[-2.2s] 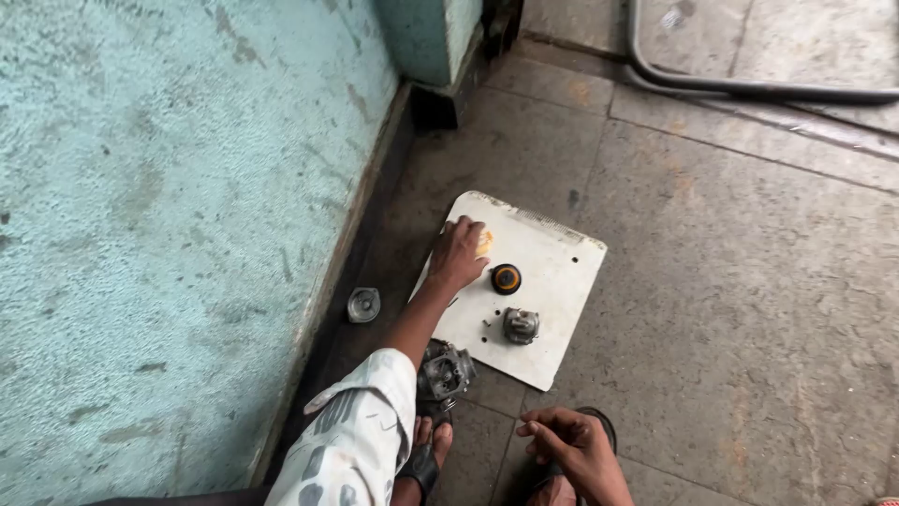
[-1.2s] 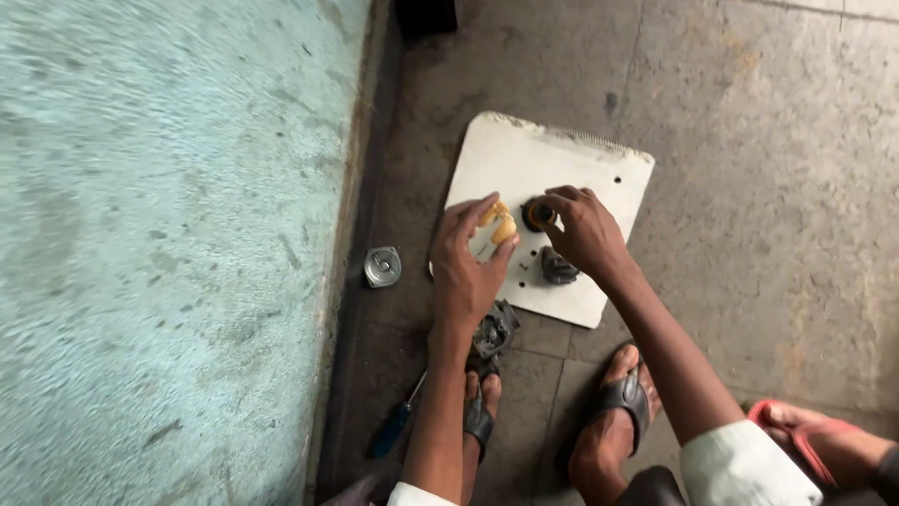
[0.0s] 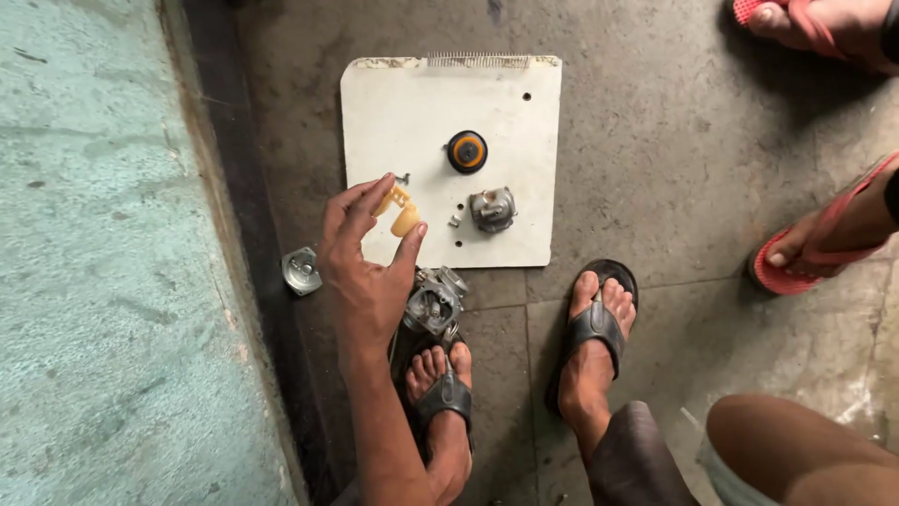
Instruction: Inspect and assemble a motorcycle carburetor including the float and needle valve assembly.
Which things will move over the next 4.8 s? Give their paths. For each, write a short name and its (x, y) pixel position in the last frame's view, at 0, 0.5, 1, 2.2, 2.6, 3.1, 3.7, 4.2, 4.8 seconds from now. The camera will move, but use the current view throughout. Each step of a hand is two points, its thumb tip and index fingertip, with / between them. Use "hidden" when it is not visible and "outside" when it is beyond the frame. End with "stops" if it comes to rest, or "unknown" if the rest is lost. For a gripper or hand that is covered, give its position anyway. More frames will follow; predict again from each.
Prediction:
yellow plastic carburetor float: (398, 208) (390, 211) (391, 213) hidden hidden outside outside outside outside
small metal float needle valve: (455, 221) (455, 221) hidden hidden hidden outside outside outside outside
right hand: (797, 319)/(777, 311) (459, 226)/(444, 219) (447, 225)/(449, 228) unknown

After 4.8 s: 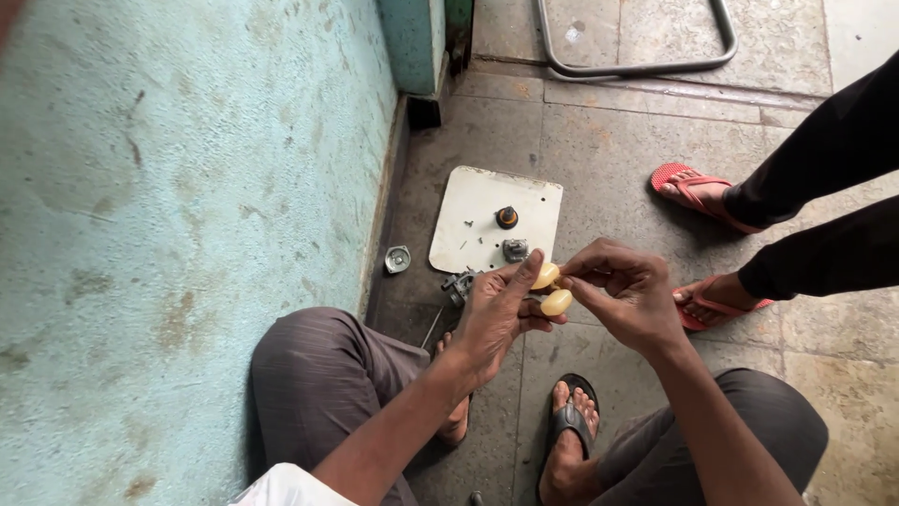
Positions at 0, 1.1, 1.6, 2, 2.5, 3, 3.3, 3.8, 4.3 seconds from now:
yellow plastic carburetor float: (551, 288) (546, 271) (542, 265) (540, 264) (536, 263) (528, 255) (528, 258) (529, 265) (534, 274)
left hand: (531, 259)/(562, 279) (552, 305)/(560, 276) (536, 285)/(550, 252) (531, 276)/(548, 252) (526, 277)/(544, 254) (515, 267)/(536, 254) (515, 263)/(540, 248) (521, 289)/(535, 248) (537, 312)/(541, 249)
right hand: (569, 284)/(565, 275) (565, 297)/(560, 275) (565, 290)/(560, 273) (562, 289)/(558, 274) (549, 292)/(549, 273) (542, 291)/(542, 271) (540, 290)/(542, 268) (538, 300)/(548, 277) (548, 305)/(549, 275)

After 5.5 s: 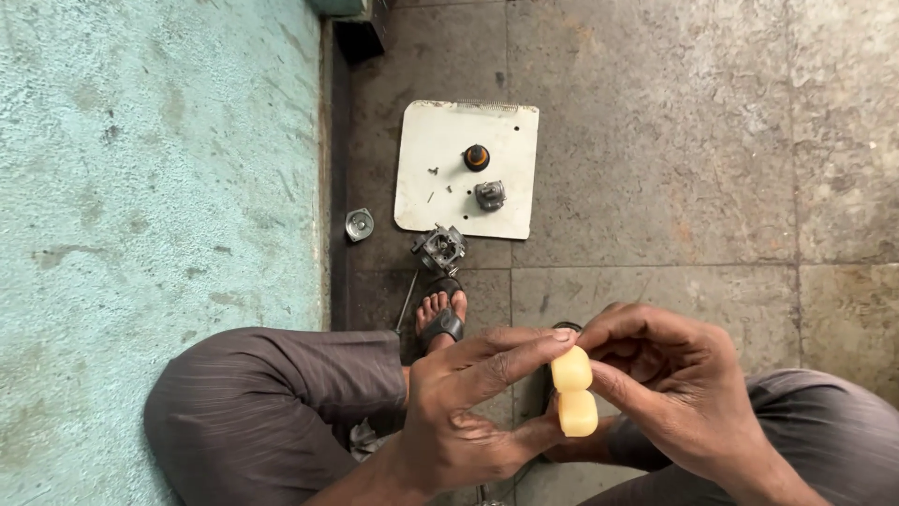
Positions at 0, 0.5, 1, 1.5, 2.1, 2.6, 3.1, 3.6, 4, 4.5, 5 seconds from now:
yellow plastic carburetor float: (575, 391) (578, 386) (568, 360) (575, 368) (516, 310) (514, 295) (502, 279) (515, 288) (525, 301) (524, 302) (515, 303)
left hand: (580, 422)/(568, 341) (579, 414)/(568, 335) (568, 392)/(563, 318) (578, 404)/(567, 319) (532, 344)/(505, 270) (530, 336)/(510, 259) (524, 321)/(507, 245) (528, 320)/(513, 248) (539, 331)/(522, 256) (512, 326)/(528, 268) (499, 328)/(525, 282)
right hand: (592, 369)/(583, 345) (590, 365)/(614, 328) (584, 343)/(609, 309) (606, 336)/(604, 318) (621, 253)/(615, 245) (560, 355)/(540, 271) (530, 324)/(511, 243) (535, 343)/(513, 257) (546, 350)/(518, 275) (552, 338)/(509, 273) (536, 338)/(498, 279)

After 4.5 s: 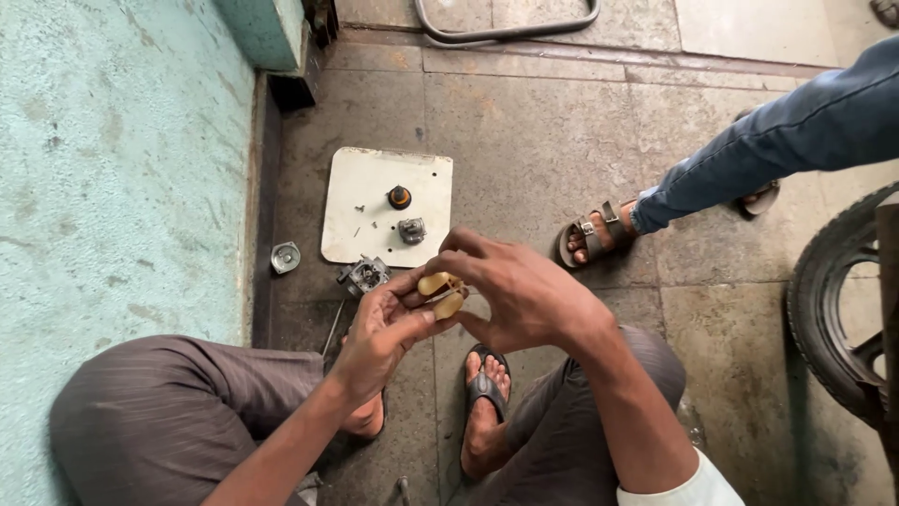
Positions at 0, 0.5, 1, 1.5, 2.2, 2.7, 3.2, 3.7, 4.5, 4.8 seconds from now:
yellow plastic carburetor float: (442, 294) (436, 296) (427, 284) (429, 281) (425, 283) (441, 285) (471, 326) (451, 344) (440, 335) (450, 317)
grey metal carburetor body: (365, 275) (365, 275) (365, 275) (364, 268) (364, 271) (391, 268) (391, 377) (381, 388) (395, 376) (407, 333)
left hand: (433, 314)/(446, 269) (424, 319)/(445, 281) (347, 250)/(341, 216) (380, 301)/(344, 253) (385, 296)/(355, 257) (397, 292)/(396, 235) (430, 396)/(428, 305) (443, 404)/(431, 311) (441, 393)/(432, 303) (447, 352)/(425, 280)
right hand: (466, 322)/(429, 269) (454, 324)/(420, 274) (441, 309)/(417, 262) (440, 308)/(421, 260) (434, 308)/(418, 264) (457, 314)/(434, 259) (489, 360)/(464, 300) (470, 376)/(448, 316) (452, 364)/(424, 303) (463, 348)/(431, 290)

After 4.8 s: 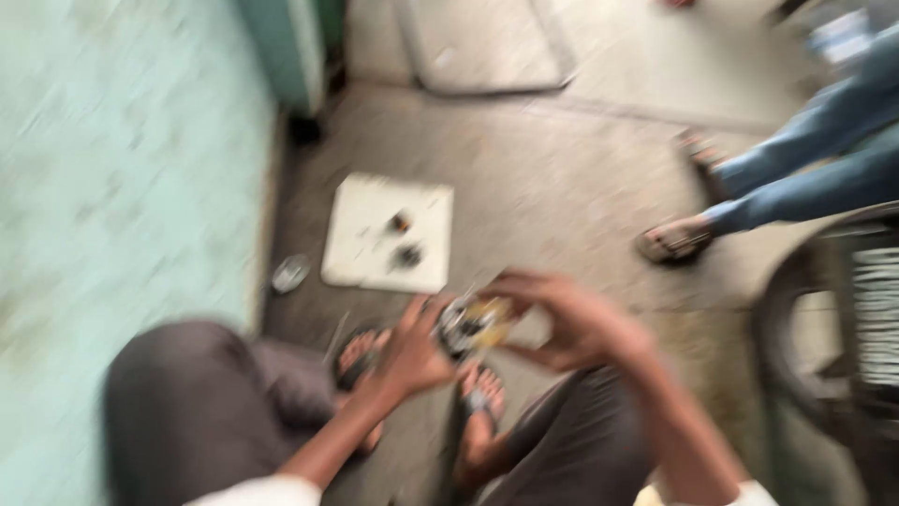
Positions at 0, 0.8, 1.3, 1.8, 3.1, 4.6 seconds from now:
yellow plastic carburetor float: (490, 322) (489, 286) (494, 324) (515, 378) (499, 380) (506, 398)
small metal float needle valve: hidden hidden hidden hidden (523, 380) (525, 408)
grey metal carburetor body: (465, 326) (410, 292) (426, 288) stops
left hand: (475, 365)/(455, 295) (414, 340)/(404, 294) (413, 326)/(369, 270) (485, 355)/(513, 336) (508, 413)/(509, 339) (490, 433)/(507, 364)
right hand: (502, 351)/(472, 296) (504, 307)/(477, 270) (505, 351)/(473, 307) (530, 400)/(495, 353) (524, 402)/(526, 377) (520, 425)/(528, 408)

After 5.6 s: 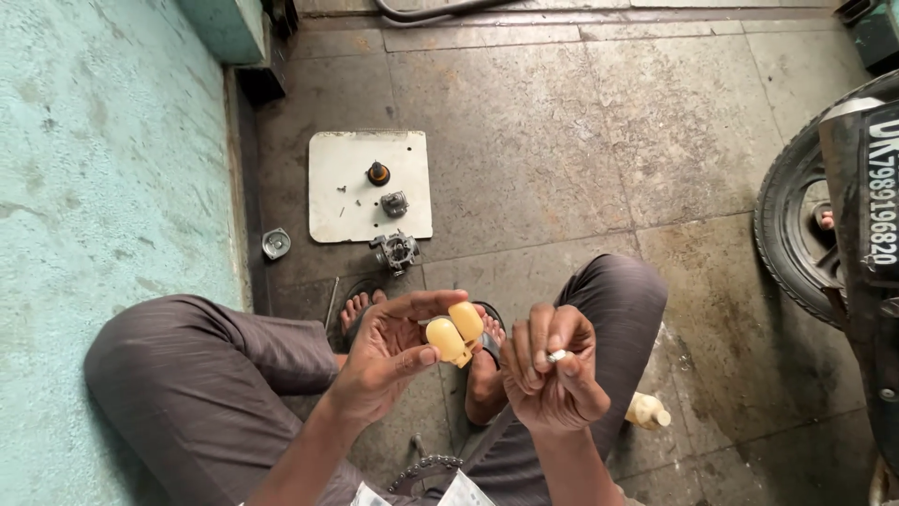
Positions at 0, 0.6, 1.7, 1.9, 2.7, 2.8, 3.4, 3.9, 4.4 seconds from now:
yellow plastic carburetor float: (455, 332) (411, 298) hidden hidden (466, 364) (466, 366) (475, 368) stops
small metal float needle valve: (558, 356) outside outside outside (505, 365) (505, 368) (494, 369) (488, 371) hidden
left hand: (435, 355)/(460, 300) (438, 298)/(458, 274) (738, 206)/(734, 182) (549, 296)/(548, 265) (466, 407)/(460, 326) (466, 409)/(461, 329) (478, 409)/(470, 341) (474, 411)/(473, 339) (472, 407)/(471, 332)
right hand: (569, 362)/(558, 353) outside outside outside (511, 369)/(519, 361) (508, 368)/(516, 361) (499, 369)/(510, 353) (499, 381)/(496, 359) (514, 387)/(495, 361)

